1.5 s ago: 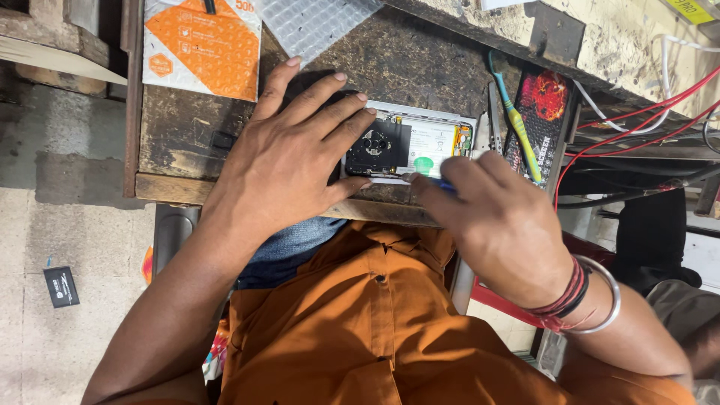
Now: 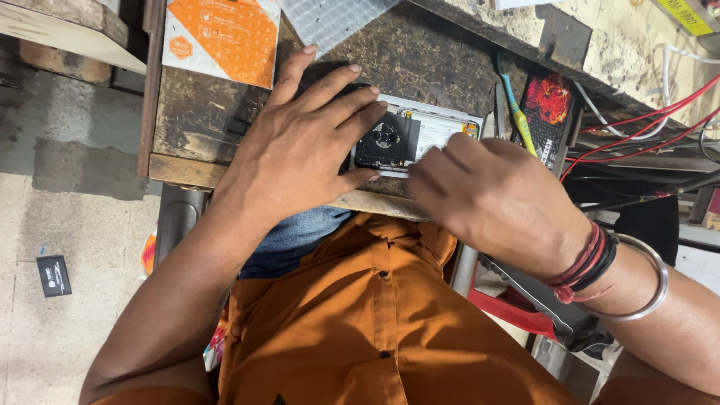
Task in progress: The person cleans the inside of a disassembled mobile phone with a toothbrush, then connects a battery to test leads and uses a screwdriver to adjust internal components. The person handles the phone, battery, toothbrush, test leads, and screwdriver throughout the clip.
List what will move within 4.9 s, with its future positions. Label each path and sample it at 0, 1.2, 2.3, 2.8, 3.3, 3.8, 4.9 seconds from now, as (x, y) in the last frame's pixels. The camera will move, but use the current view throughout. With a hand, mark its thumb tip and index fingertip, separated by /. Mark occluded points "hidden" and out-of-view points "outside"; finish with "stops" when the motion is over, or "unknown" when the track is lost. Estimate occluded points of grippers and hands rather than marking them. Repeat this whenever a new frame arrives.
left hand: (375, 178)/(373, 103) (376, 181)/(377, 106) (356, 147)/(367, 139) stops
right hand: (450, 185)/(439, 175) (457, 195)/(435, 176) (440, 153)/(444, 142) (446, 160)/(443, 155) (435, 158)/(448, 152) (448, 161)/(424, 148) (454, 153)/(452, 148)

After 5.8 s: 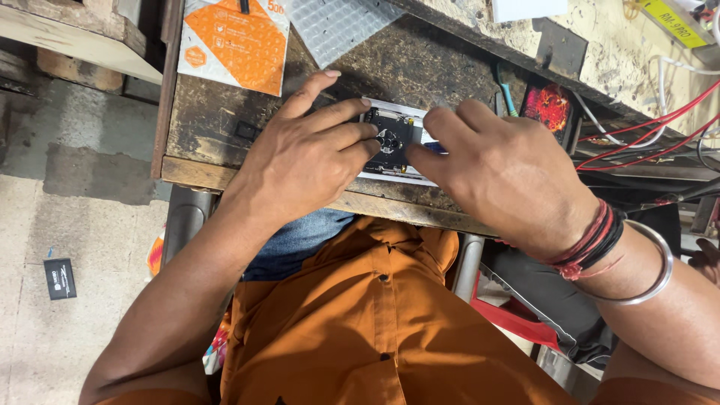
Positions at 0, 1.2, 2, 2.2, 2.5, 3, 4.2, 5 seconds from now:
blue-handled screwdriver: (434, 147) (446, 135) (443, 123) (440, 122) (423, 117) (419, 117) (423, 112) (442, 117)
left hand: (363, 154)/(369, 148) (376, 141)/(377, 129) (355, 145)/(374, 142) (357, 145)/(374, 143) (356, 145)/(373, 144) (357, 143)/(373, 141) (357, 141)/(375, 139) (363, 130)/(373, 119)
right hand: (454, 162)/(434, 148) (435, 143)/(440, 125) (447, 131)/(452, 117) (454, 130)/(447, 120) (454, 127)/(455, 124) (462, 126)/(456, 118) (467, 121)/(450, 111) (436, 127)/(439, 109)

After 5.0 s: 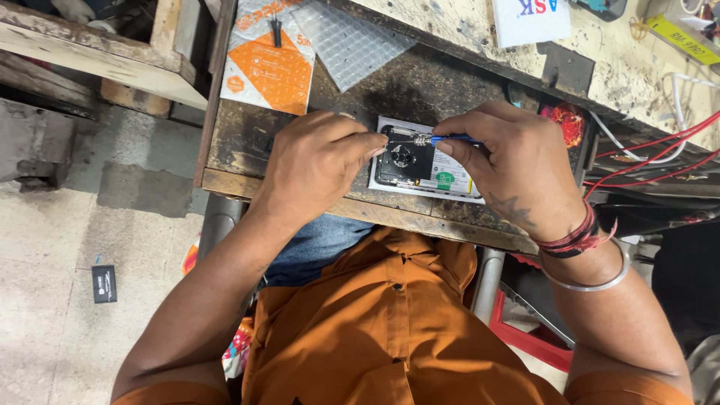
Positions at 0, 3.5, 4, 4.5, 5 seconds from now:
blue-handled screwdriver: (443, 138) (490, 173) (491, 175) (489, 176) (499, 182)
right hand: (438, 147)/(441, 131) (495, 178)/(503, 167) (497, 179)/(504, 169) (496, 181)/(502, 169) (496, 188)/(506, 173)

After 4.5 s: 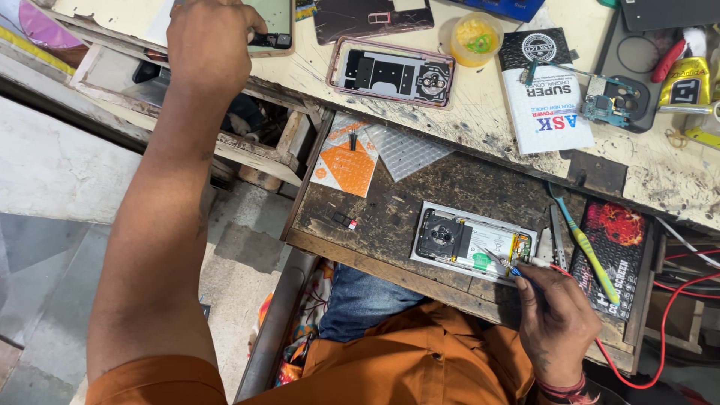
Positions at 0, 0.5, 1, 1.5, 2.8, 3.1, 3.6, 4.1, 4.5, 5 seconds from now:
blue-handled screwdriver: (514, 271) (522, 278) (501, 273) (461, 234) (449, 244) (455, 225) (451, 207) (448, 208) (437, 212) (430, 199)
right hand: (522, 277)/(527, 266) (520, 284)/(528, 270) (513, 283)/(510, 269) (469, 245)/(470, 234) (459, 252)/(457, 242) (468, 239)/(461, 223) (463, 219)/(456, 202) (460, 221)/(454, 202) (450, 223)/(442, 206) (436, 207)/(434, 194)

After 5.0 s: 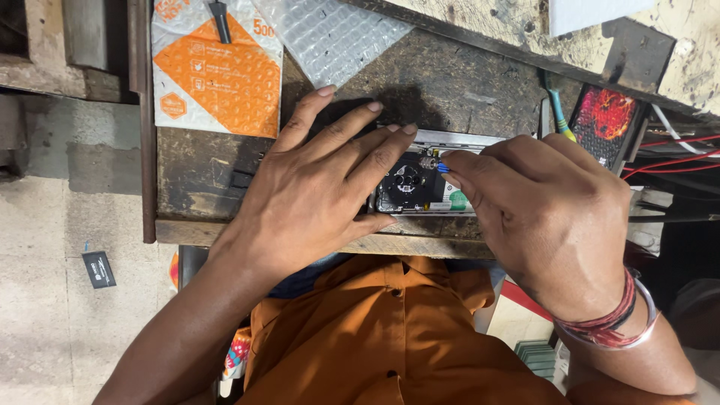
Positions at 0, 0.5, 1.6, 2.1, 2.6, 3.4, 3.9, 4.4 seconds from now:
blue-handled screwdriver: (441, 166) (436, 152) (412, 206) (393, 217) hidden hidden hidden hidden
left hand: (393, 225)/(406, 130) (393, 222)/(407, 125) (387, 234)/(400, 132) (389, 240)/(399, 141) (391, 244)/(399, 147) (386, 239)/(398, 150) stops
right hand: (452, 178)/(450, 159) (449, 165)/(445, 144) (440, 223)/(420, 202) (433, 238)/(433, 222) (430, 244)/(428, 234) (430, 246)/(424, 232) (436, 252)/(425, 233) (440, 251)/(427, 234)

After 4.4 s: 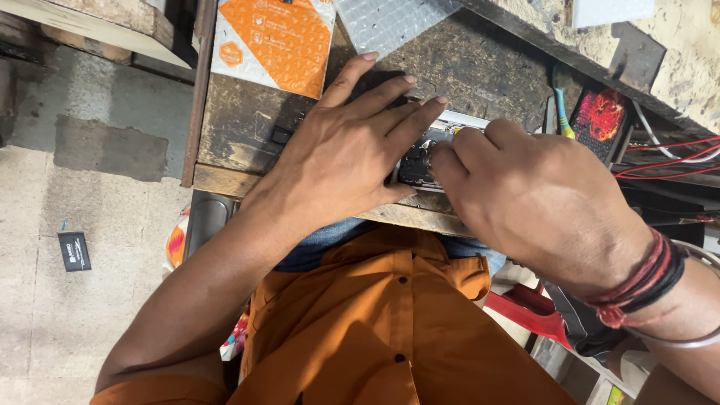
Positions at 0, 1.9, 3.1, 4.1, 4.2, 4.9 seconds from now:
blue-handled screwdriver: hidden hidden (523, 191) (469, 142) hidden hidden
left hand: (411, 191)/(437, 97) (434, 131)/(435, 124) (437, 203)/(453, 114) (429, 196)/(441, 109) (428, 197)/(439, 109) (428, 196)/(428, 114)

